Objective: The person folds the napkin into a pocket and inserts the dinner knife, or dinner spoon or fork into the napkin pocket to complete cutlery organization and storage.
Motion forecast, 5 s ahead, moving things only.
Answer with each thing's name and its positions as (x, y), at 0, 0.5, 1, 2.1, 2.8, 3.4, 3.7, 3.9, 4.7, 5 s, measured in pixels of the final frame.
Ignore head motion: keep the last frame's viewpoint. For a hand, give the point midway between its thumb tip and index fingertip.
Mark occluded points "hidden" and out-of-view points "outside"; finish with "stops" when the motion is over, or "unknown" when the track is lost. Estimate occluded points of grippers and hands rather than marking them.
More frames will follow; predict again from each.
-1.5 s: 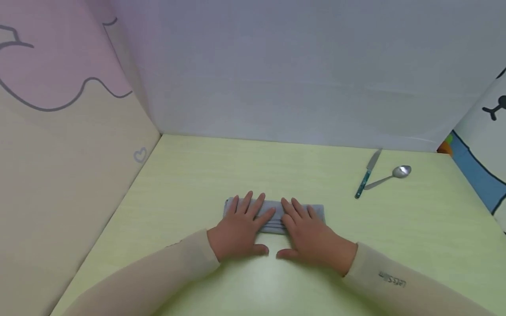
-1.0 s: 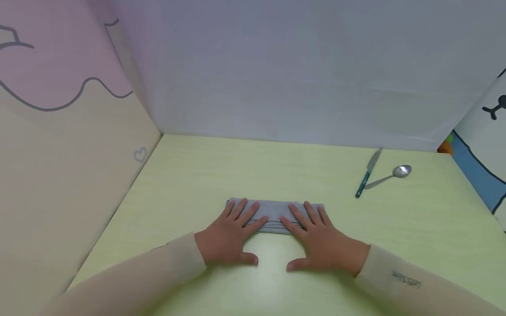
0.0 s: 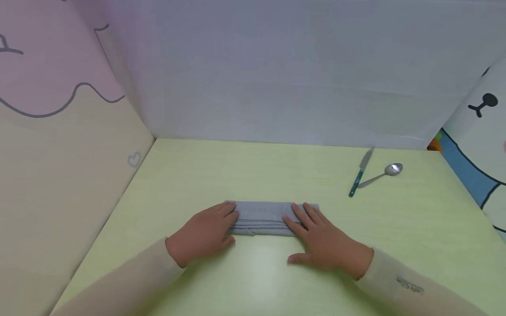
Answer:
left hand: (234, 227) (227, 227) (224, 225) (224, 227) (225, 224) (225, 219) (230, 214) (233, 207) (231, 226) (231, 224)
right hand: (285, 239) (299, 236) (311, 227) (309, 232) (309, 243) (248, 227) (247, 225) (246, 220) (243, 209) (247, 221)

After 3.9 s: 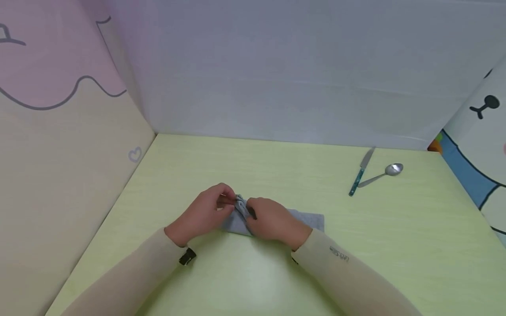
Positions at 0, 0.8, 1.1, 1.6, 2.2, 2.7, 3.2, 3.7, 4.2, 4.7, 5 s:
left hand: (234, 204) (232, 223) (232, 222) (232, 218) (227, 217) (227, 216) (226, 213) (228, 213) (228, 211) (228, 211) (235, 221)
right hand: (247, 217) (244, 207) (248, 219) (245, 217) (244, 226) (243, 231) (245, 232) (244, 233) (247, 232) (284, 232) (301, 232)

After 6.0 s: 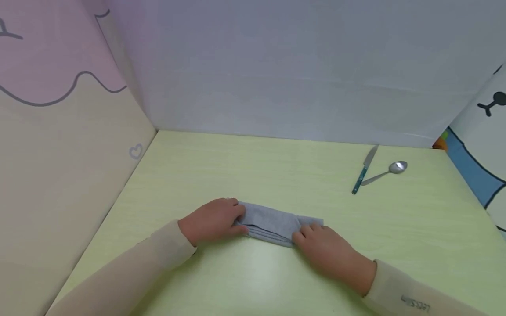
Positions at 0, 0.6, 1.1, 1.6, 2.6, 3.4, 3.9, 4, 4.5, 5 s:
left hand: (240, 228) (253, 226) (252, 228) (251, 226) (250, 231) (250, 217) (232, 213) (231, 212) (231, 213) (223, 226)
right hand: (302, 243) (307, 233) (303, 240) (301, 243) (287, 237) (266, 240) (289, 225) (294, 219) (293, 217) (298, 238)

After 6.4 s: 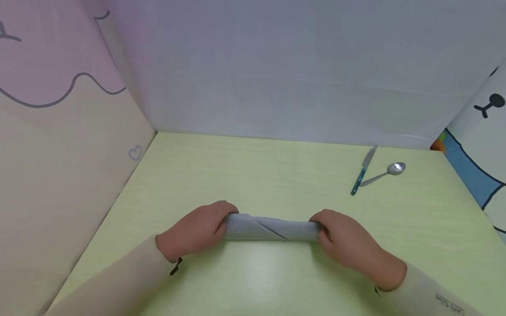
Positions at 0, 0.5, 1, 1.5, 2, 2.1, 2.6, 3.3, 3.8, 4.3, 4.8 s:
gray cloth napkin: (272, 228) (275, 227) (275, 227) (276, 228) (276, 225) (276, 225) (274, 222) (272, 219) (273, 216) (282, 209) (285, 208)
left hand: (229, 219) (239, 209) (247, 235) (247, 236) (241, 225) (241, 226) (242, 241) (250, 264) (259, 264) (279, 260) (286, 257)
right hand: (314, 227) (309, 214) (284, 252) (286, 268) (288, 260) (288, 256) (288, 231) (287, 221) (283, 213) (287, 200) (289, 200)

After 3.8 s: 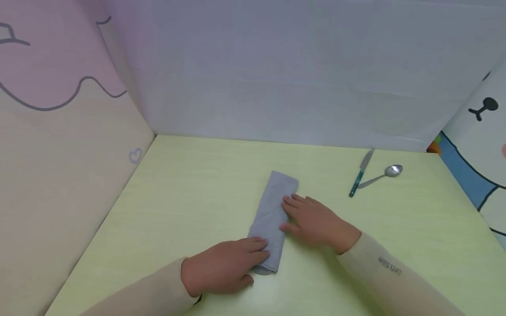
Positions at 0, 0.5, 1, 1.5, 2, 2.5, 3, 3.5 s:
gray cloth napkin: (272, 218) (281, 211) (284, 209) (283, 211) stops
left hand: (258, 266) (278, 261) (285, 259) (272, 223) (270, 216) (276, 218) (285, 255) (281, 254)
right hand: (282, 215) (286, 202) (288, 202) (294, 221) (290, 243) (290, 255) (294, 266) (295, 270)

